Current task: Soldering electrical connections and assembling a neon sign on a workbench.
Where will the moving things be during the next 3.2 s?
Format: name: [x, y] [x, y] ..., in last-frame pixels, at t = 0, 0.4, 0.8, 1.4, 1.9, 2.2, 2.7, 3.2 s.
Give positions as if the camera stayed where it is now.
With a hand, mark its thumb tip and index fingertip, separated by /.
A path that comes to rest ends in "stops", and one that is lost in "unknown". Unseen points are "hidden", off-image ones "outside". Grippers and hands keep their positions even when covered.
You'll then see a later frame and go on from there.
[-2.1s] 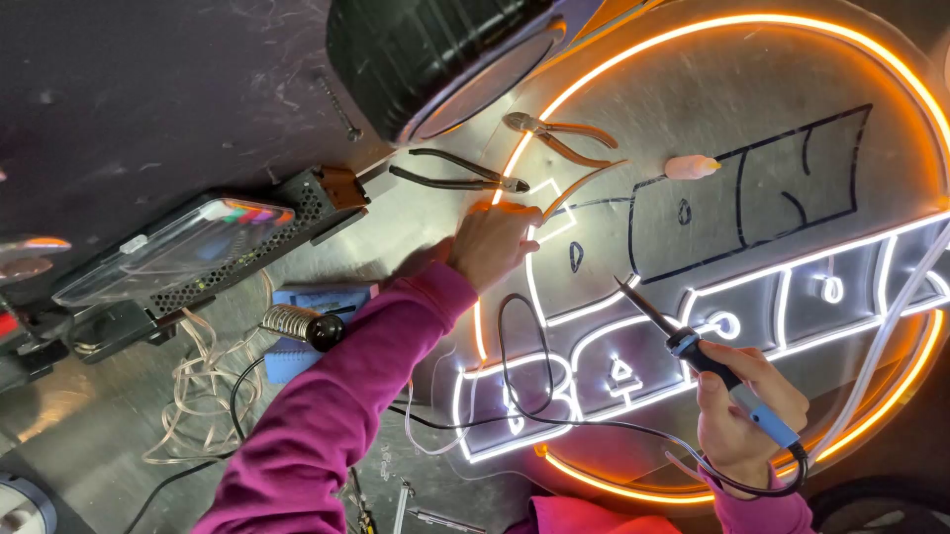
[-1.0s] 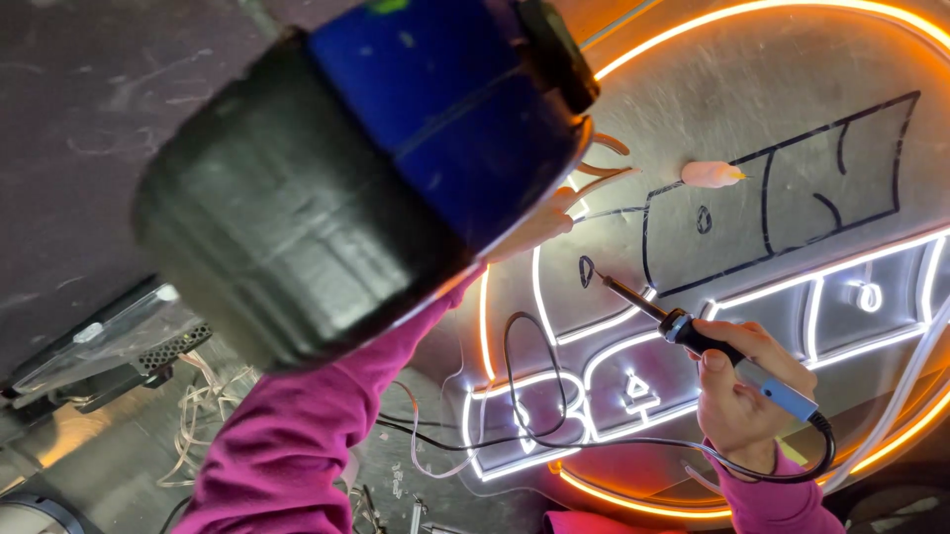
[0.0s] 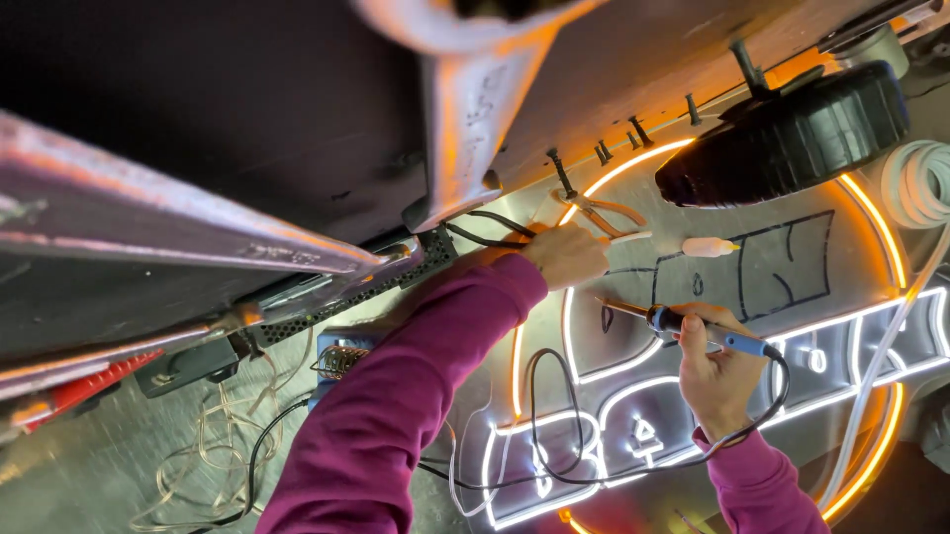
blue and black soldering iron: [689, 325] [691, 331] [727, 353] [780, 411] [787, 437] [782, 446] [759, 459] [770, 473]
short white LED neon strip: [623, 237] [625, 236] [626, 214] [634, 209] [613, 240] stops
left hand: [583, 255]/[575, 273] [586, 255]/[577, 272] [582, 230]/[574, 244] [578, 233]/[596, 230] [541, 312]/[546, 281] [491, 460]/[491, 439] [471, 460]/[447, 430] [491, 358]/[469, 347]
right hand: [689, 312]/[674, 314] [693, 321]/[678, 324] [730, 344]/[711, 341] [783, 400]/[763, 388] [791, 435]/[778, 421] [787, 439]/[777, 427] [771, 455]/[758, 444] [781, 474]/[764, 452]

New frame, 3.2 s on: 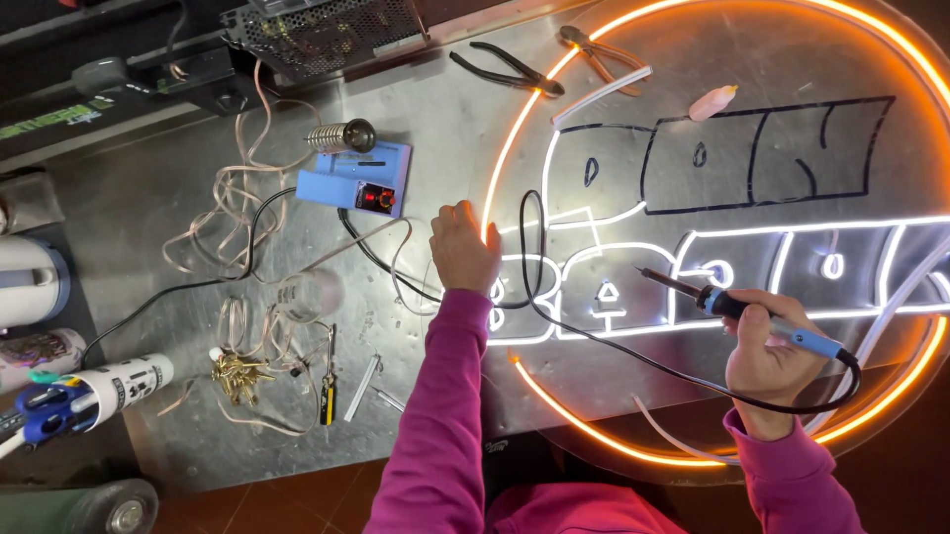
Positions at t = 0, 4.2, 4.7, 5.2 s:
blue and black soldering iron: [739, 311] hidden hidden [740, 230]
thin metal craft knife: [389, 400] [413, 349] [437, 311] [437, 311]
left hand: [493, 229]/[473, 214] [439, 384]/[440, 366] [486, 277]/[490, 259] [517, 276]/[516, 269]

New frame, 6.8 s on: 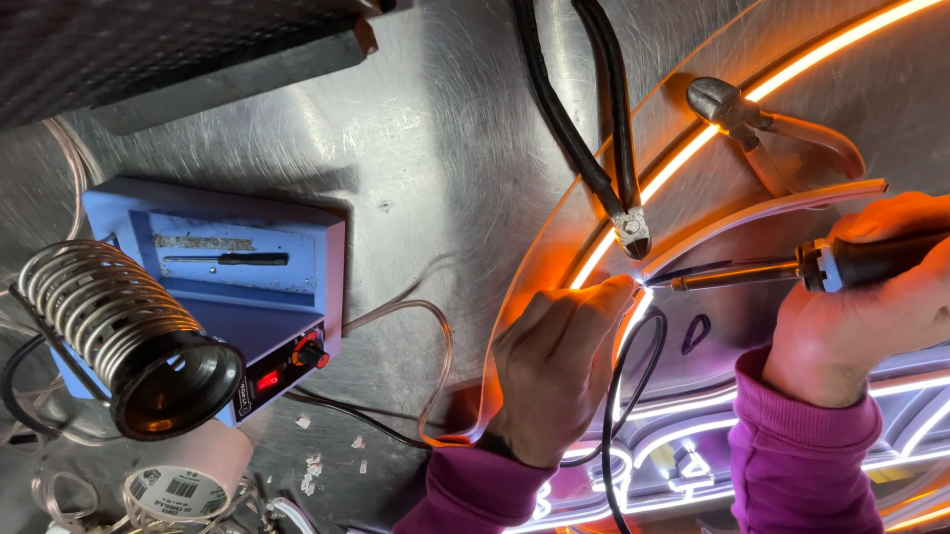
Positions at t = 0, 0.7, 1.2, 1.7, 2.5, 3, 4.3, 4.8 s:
blue and black soldering iron: [864, 263] [861, 262] [859, 261] [865, 262] [872, 267] [865, 265] [937, 337] outside
short white LED neon strip: [760, 212] [760, 212] [760, 212] [760, 212] [760, 212] [760, 212] [764, 191] [761, 153]
left hand: [629, 300]/[629, 282] [630, 305]/[627, 283] [631, 305]/[632, 283] [632, 309]/[637, 285] [632, 317]/[643, 292] [628, 312]/[643, 287] [681, 278]/[696, 269] [658, 223]/[660, 251]
right hand: outside/[878, 243] outside/[868, 246] [941, 231]/[867, 246] [938, 231]/[867, 245] [940, 236]/[876, 246] [922, 232]/[868, 246] outside/[925, 322] outside/[945, 363]

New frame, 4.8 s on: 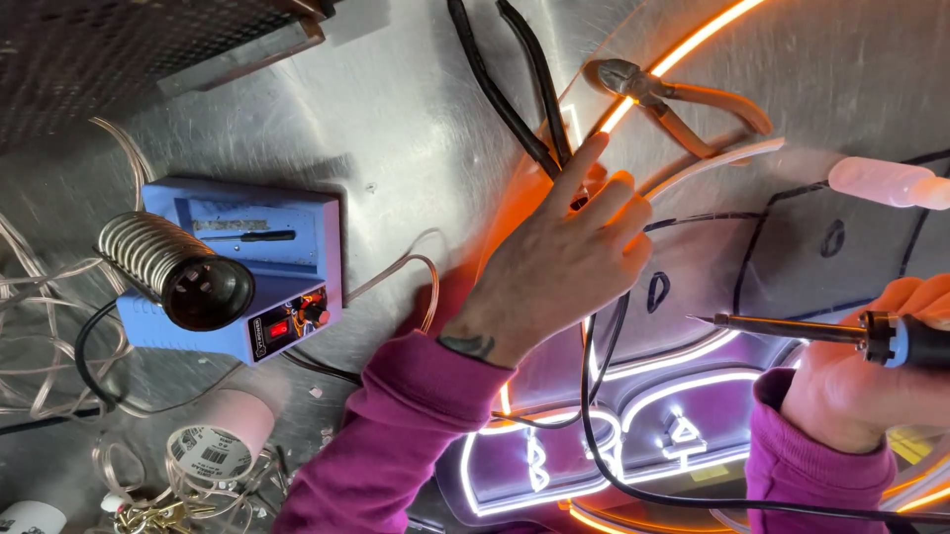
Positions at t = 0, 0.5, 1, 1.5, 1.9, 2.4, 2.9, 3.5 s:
blue and black soldering iron: [917, 341] [891, 359] [799, 379] [769, 346] [786, 328] [773, 329] [771, 313] [790, 308]
short white LED neon strip: [705, 163] [720, 157] [733, 155] [745, 160] [742, 160] [754, 166] [759, 161] [766, 155]
left hand: [599, 225]/[603, 248] [612, 216]/[616, 235] [618, 215]/[617, 231] [621, 222]/[618, 239] [618, 220]/[615, 242] [629, 228]/[629, 242] [637, 219]/[634, 237] [640, 217]/[639, 233]
right hand: outside/[910, 341] [939, 376]/[891, 375] [850, 436]/[841, 380] [803, 398]/[783, 352] [822, 339]/[822, 355] [812, 364]/[796, 341] [809, 350]/[794, 326] [832, 356]/[821, 312]

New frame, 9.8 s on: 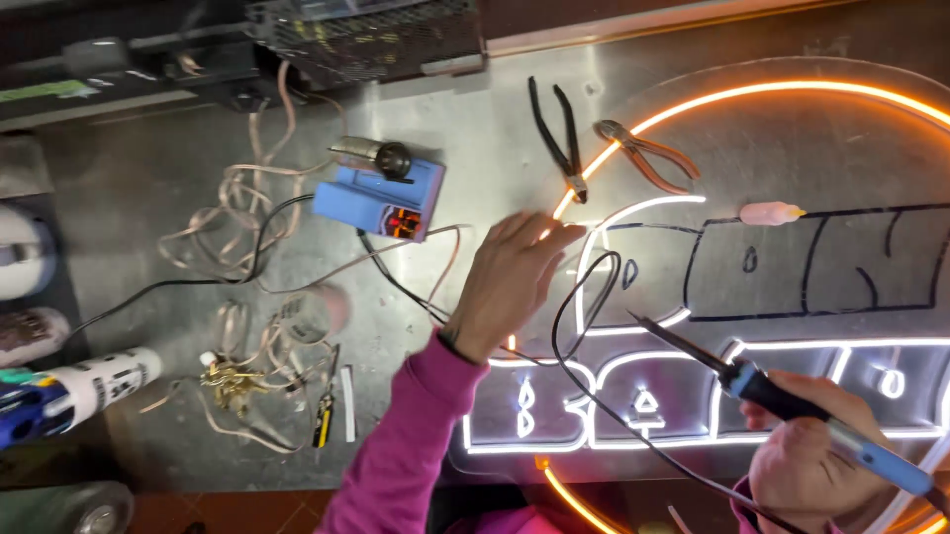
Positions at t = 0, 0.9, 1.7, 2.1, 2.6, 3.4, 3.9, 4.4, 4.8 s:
blue and black soldering iron: [787, 405] [429, 121] [431, 134] stops
short white LED neon strip: [641, 206] [641, 206] [641, 206] [641, 206] [641, 206] [641, 206] [700, 196] [697, 220] [695, 219]
left hand: [548, 257]/[573, 234] [436, 416]/[449, 379] [423, 417]/[434, 386] [465, 365]/[472, 329] [418, 372]/[424, 360] [540, 384]/[547, 369] [655, 223]/[654, 205] [652, 222]/[657, 218] [649, 223]/[655, 219]
right hand: [786, 414]/[771, 384] [421, 121]/[421, 119] [501, 232]/[512, 193] [569, 344]/[593, 327] [511, 403]/[517, 388] [595, 456]/[604, 474] [749, 298]/[763, 273] [736, 237]/[746, 218] [733, 235]/[737, 222]

